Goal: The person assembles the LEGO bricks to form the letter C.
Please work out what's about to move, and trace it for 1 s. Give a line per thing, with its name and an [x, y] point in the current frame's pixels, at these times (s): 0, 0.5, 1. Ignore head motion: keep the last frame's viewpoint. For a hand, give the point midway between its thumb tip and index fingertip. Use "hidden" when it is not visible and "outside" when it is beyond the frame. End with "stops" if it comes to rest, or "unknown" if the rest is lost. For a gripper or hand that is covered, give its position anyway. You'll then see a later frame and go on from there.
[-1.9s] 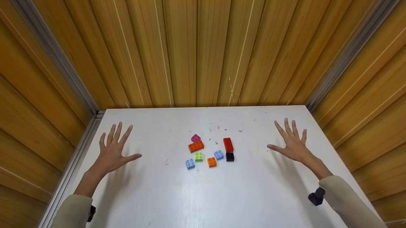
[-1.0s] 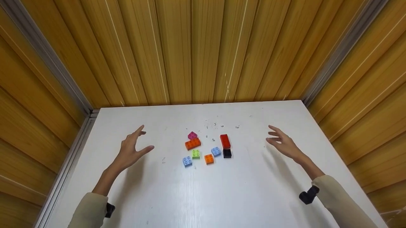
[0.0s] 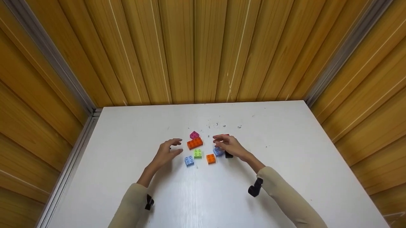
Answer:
left hand: [185, 147] [190, 145] [193, 147]
right hand: [218, 142] [204, 138] [202, 142]

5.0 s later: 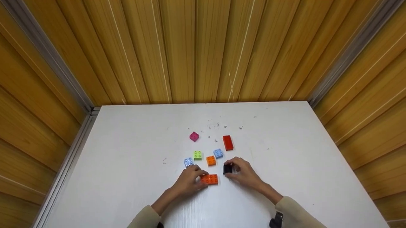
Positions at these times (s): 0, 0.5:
black LEGO brick: [228, 168] [219, 174]
right hand: [229, 172] [220, 178]

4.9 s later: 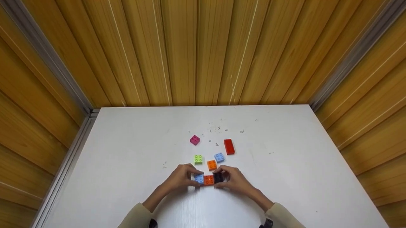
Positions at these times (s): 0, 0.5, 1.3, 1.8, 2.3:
left hand: [205, 181] [205, 181] [207, 181] [207, 180] [200, 161]

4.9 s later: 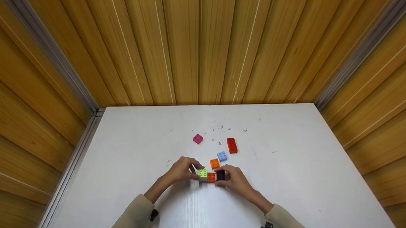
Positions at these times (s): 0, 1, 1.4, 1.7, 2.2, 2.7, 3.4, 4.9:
pink LEGO brick: [198, 139] [198, 139] [198, 139] [198, 139] [198, 139] [194, 148] [197, 159] [203, 171]
left hand: [205, 176] [207, 176] [206, 150] [202, 138] [203, 142] [200, 151] [203, 160] [208, 175]

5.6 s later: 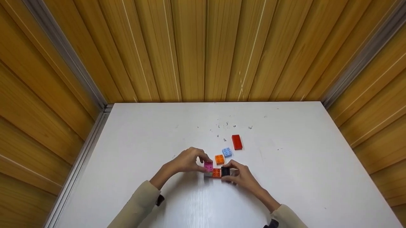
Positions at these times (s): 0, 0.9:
left hand: [214, 170] [228, 154]

